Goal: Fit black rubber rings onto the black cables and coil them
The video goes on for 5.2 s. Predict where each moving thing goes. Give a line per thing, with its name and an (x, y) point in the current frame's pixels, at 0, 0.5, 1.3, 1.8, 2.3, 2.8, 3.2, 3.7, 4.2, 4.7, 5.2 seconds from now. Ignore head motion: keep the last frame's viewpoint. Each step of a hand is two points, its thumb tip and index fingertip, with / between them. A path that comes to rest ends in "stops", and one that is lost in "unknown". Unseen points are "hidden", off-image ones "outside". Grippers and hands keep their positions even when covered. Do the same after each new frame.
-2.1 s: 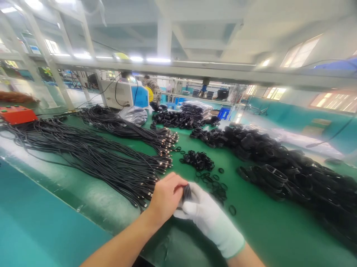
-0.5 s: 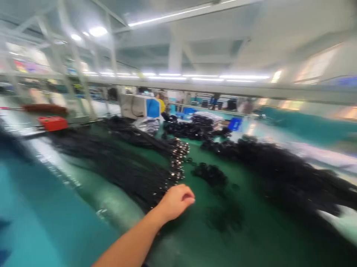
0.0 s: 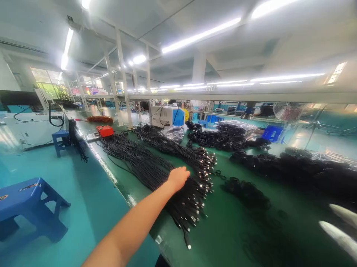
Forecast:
black cable: hidden (247, 202) (293, 250) outside outside (291, 259) outside (289, 258) outside (279, 252) outside
left hand: (189, 177)/(188, 173) (220, 180)/(223, 182) (267, 225)/(271, 233) outside (266, 228)/(262, 233) (240, 246)/(241, 257) (268, 251)/(261, 244) (238, 247)/(236, 254) (265, 255)/(258, 248) (247, 252)/(247, 259) (247, 251)/(245, 253)

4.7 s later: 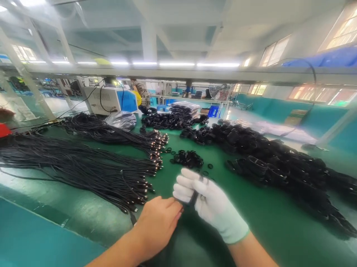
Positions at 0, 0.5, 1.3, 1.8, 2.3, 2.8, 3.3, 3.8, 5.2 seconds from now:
black cable: (194, 198) (176, 242) (182, 212) (182, 222) (176, 212) (182, 226) (182, 232) (174, 216) (173, 209)
left hand: (176, 209)/(177, 214) (171, 210)/(171, 212) (179, 207)/(172, 207) (177, 204)/(173, 205) (175, 212)/(174, 206) (174, 218)/(185, 213) (177, 216)/(189, 216) (169, 204)/(183, 205) (164, 200)/(170, 202)
right hand: (196, 180)/(186, 174) (173, 230)/(158, 229) (180, 194)/(171, 191) (179, 211)/(166, 219) (174, 226)/(161, 239) (179, 253)/outside (183, 222)/(174, 243) (166, 242)/(160, 197) (163, 218)/(159, 213)

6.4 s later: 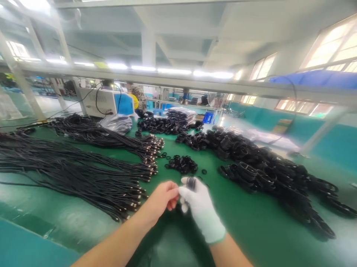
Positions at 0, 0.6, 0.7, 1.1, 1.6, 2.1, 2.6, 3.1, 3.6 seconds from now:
black cable: (191, 187) (189, 194) (190, 191) (179, 200) (178, 201) (182, 201) (176, 198) (171, 195) (169, 199)
left hand: (179, 190)/(177, 195) (167, 207)/(168, 211) (166, 210)/(170, 207) (171, 219)/(181, 188) (168, 207)/(172, 213) (171, 190)/(174, 185) (170, 194)/(180, 182) (170, 197)/(170, 199) (163, 194)/(166, 193)
right hand: (181, 187)/(183, 181) (182, 210)/(177, 193) (180, 205)/(178, 187) (171, 216)/(170, 187) (173, 215)/(171, 199) (178, 215)/(170, 190) (181, 184)/(165, 200) (169, 207)/(166, 190) (167, 209)/(164, 195)

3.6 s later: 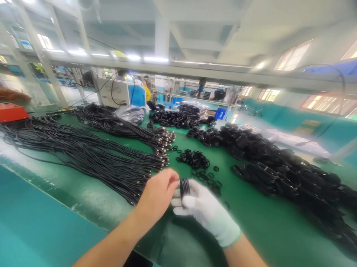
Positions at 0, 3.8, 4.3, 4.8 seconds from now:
left hand: (178, 184)/(182, 184) (109, 162)/(110, 158) (108, 160)/(109, 155) (130, 130)/(140, 127)

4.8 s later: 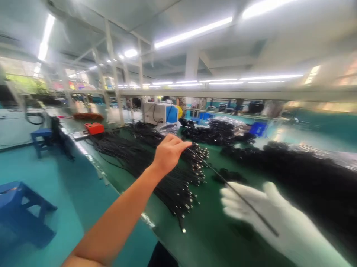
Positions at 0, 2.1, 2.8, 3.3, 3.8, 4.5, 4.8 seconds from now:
black cable: (226, 182) (270, 223) (256, 234) (252, 234) (251, 234) (253, 224) (246, 245)
right hand: (263, 187)/(226, 196) (271, 202)/(266, 208) (274, 219)/(242, 202) (247, 217)/(232, 207) (261, 221)/(244, 212) (252, 204)/(239, 195) (242, 230)/(225, 222)

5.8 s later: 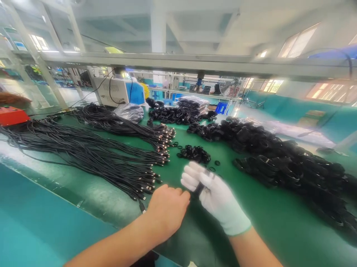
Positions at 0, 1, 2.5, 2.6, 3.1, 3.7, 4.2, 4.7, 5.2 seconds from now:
black cable: (198, 190) (188, 209) (186, 201) (184, 197) (183, 201) (183, 197) (183, 196) (220, 172) (207, 177)
left hand: (185, 200)/(182, 207) (181, 190)/(184, 192) (181, 191)/(192, 194) (180, 190)/(192, 194) (177, 189)/(180, 184) (177, 190)/(179, 190) (175, 186)/(181, 184) (192, 197)/(193, 198) (194, 178)/(190, 185)
right hand: (199, 174)/(192, 165) (188, 202)/(176, 205) (180, 216)/(174, 183) (176, 213)/(170, 184) (180, 197)/(169, 193) (173, 203)/(172, 205) (175, 200)/(173, 200) (215, 167)/(209, 163) (196, 175)/(197, 172)

